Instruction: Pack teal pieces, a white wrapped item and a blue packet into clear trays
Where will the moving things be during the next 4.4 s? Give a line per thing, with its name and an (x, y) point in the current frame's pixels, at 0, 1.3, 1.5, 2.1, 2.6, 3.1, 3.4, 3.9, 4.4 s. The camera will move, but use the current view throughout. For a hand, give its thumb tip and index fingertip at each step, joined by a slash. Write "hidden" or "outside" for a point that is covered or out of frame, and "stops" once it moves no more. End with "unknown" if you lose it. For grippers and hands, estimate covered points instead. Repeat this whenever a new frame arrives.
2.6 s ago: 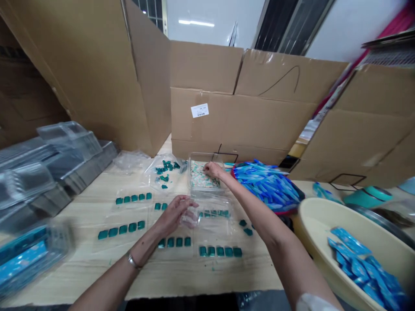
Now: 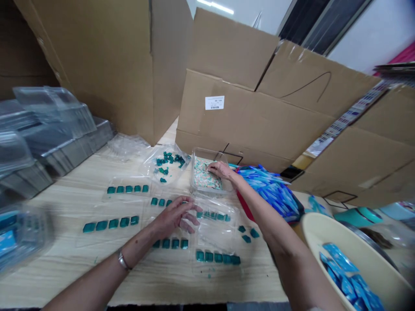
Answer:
white wrapped item: hidden hidden hidden hidden hidden hidden hidden (201, 207) (194, 220)
right hand: (209, 169)/(209, 171) (210, 169)/(208, 171) (212, 166)/(208, 166) (214, 177)/(212, 177) (214, 169)/(212, 170) (212, 174)/(211, 175) (211, 173)/(210, 175) (206, 206)/(202, 202) (199, 230)/(192, 227)

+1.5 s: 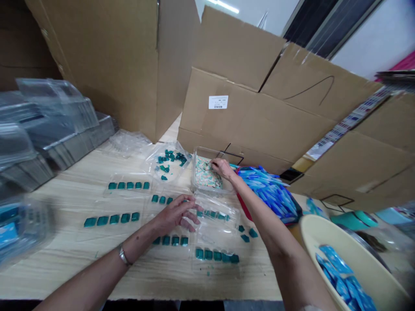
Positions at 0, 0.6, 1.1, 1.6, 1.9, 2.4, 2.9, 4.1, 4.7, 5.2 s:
white wrapped item: hidden hidden hidden hidden hidden (204, 206) (196, 219) stops
right hand: (213, 165)/(210, 166) (215, 176)/(212, 177) (216, 168)/(213, 169) (213, 173)/(212, 175) (212, 172)/(211, 175) (208, 204)/(205, 201) (200, 228)/(193, 225) (216, 177)/(213, 178) (214, 172)/(214, 171) (214, 173)/(213, 172)

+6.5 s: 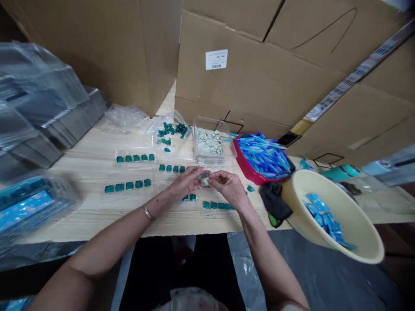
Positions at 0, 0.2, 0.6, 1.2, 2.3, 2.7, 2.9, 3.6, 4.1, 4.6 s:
clear plastic tray: (214, 185) (214, 186) (213, 187) (217, 186) (224, 191) (226, 193) (223, 192) (221, 186) (220, 185) (223, 188)
white wrapped item: (205, 181) (205, 184) (204, 184) (205, 184) (207, 190) (208, 190) (207, 189) stops
teal and blue pen-shaped tube: hidden hidden hidden hidden (228, 177) (231, 179) (228, 178) (223, 172) (221, 170) (223, 173)
left hand: (202, 171)/(205, 170) (203, 172)/(207, 172) (203, 172)/(206, 172) (206, 175)/(209, 174) (208, 178)/(215, 178) (208, 179)/(214, 177) (208, 178)/(214, 177) stops
right hand: (207, 180)/(208, 179) (209, 181)/(206, 182) (207, 181)/(206, 182) (256, 156)/(251, 154) (243, 185)/(236, 179) (252, 184)/(248, 182) (236, 186)/(236, 181) (239, 178)/(238, 176) (242, 176)/(235, 175) (239, 179)/(240, 179)

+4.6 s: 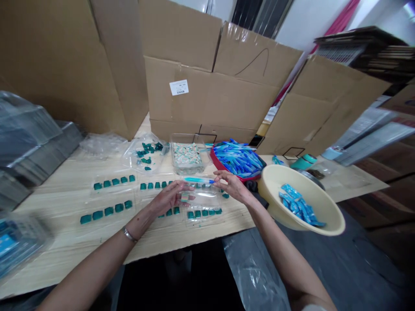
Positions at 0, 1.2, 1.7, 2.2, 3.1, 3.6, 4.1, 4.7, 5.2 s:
teal and blue pen-shaped tube: (200, 181) (323, 157) hidden hidden hidden hidden hidden hidden hidden
blue pen-shaped tube: hidden hidden hidden (241, 158) (198, 183) (198, 181) (197, 181) (199, 180) (195, 174)
blue packet: hidden hidden hidden hidden hidden hidden (286, 196) (216, 191) (204, 191)
right hand: (215, 183)/(216, 183) (314, 164)/(307, 162) (255, 152)/(251, 150) (238, 159)/(237, 159) (209, 185)/(202, 183) (280, 181)/(278, 180) (273, 179)/(273, 179) (229, 187)/(224, 179) (251, 190)/(246, 188)

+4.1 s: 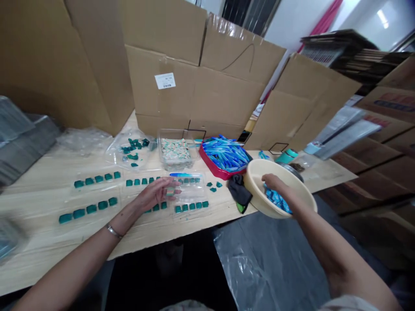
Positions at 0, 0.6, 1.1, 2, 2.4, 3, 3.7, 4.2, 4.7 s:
clear plastic tray: (184, 187) (188, 187) (181, 182) outside outside (67, 290) outside outside outside
white wrapped item: (171, 191) (171, 191) (166, 186) outside outside outside outside hidden hidden
blue pen-shaped tube: (184, 175) (185, 175) (180, 168) outside outside (51, 272) outside outside hidden
blue packet: (268, 187) (201, 184) (189, 184) outside outside (90, 275) outside outside outside
clear tray with five teal pieces: (91, 209) (91, 209) (91, 209) (91, 209) (81, 204) (72, 265) outside outside outside
left hand: (170, 181)/(176, 179) (169, 182)/(176, 179) (165, 177)/(172, 173) outside outside outside/(43, 286) outside unknown
right hand: (257, 172)/(257, 172) (212, 180)/(209, 173) (234, 182)/(230, 180) (92, 224)/(91, 227) (86, 213)/(80, 211) (56, 258)/(55, 261) outside outside outside

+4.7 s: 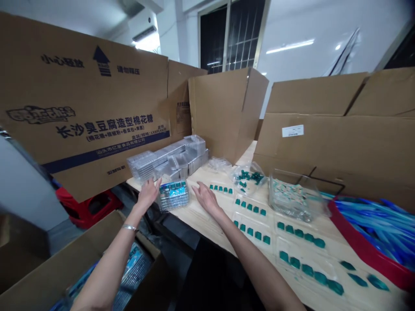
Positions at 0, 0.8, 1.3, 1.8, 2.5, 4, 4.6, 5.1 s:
clear plastic tray: hidden (221, 165) (221, 165) (224, 160) (235, 197) (256, 206) (258, 224) (262, 214)
right hand: (193, 186)/(197, 186) (246, 260)/(245, 270) unknown

